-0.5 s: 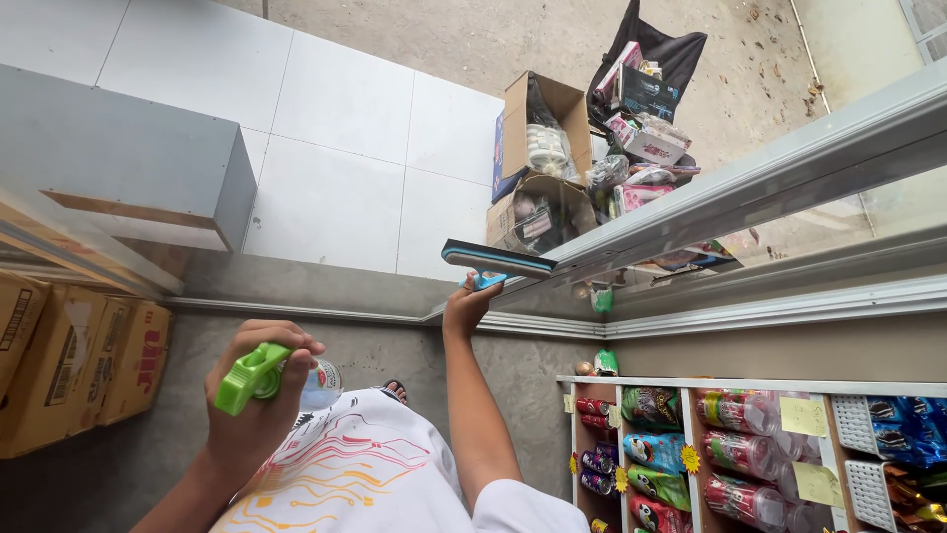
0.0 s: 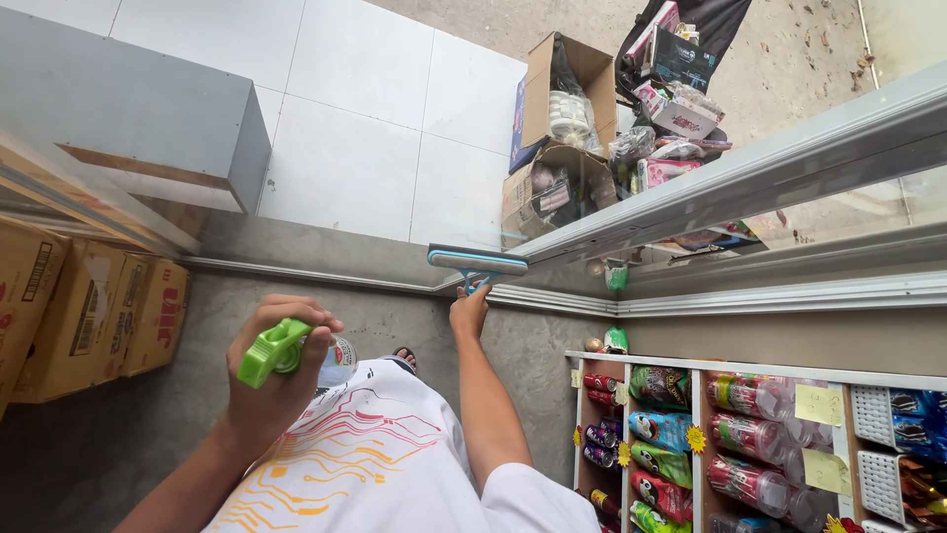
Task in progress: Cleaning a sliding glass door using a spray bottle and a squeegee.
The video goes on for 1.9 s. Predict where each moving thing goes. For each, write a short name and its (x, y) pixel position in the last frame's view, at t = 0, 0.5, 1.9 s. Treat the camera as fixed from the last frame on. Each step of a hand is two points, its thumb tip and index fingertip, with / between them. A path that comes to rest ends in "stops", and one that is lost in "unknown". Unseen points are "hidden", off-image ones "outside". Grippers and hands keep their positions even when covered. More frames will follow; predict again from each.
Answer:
spray bottle with green trigger: (300, 355) (292, 355) (229, 341)
blue squeegee: (476, 264) (498, 214) (449, 274)
left hand: (324, 328)/(320, 322) (314, 330)/(312, 326) (244, 320)/(243, 317)
right hand: (464, 289)/(473, 287) (469, 240)/(485, 236) (439, 291)/(448, 290)

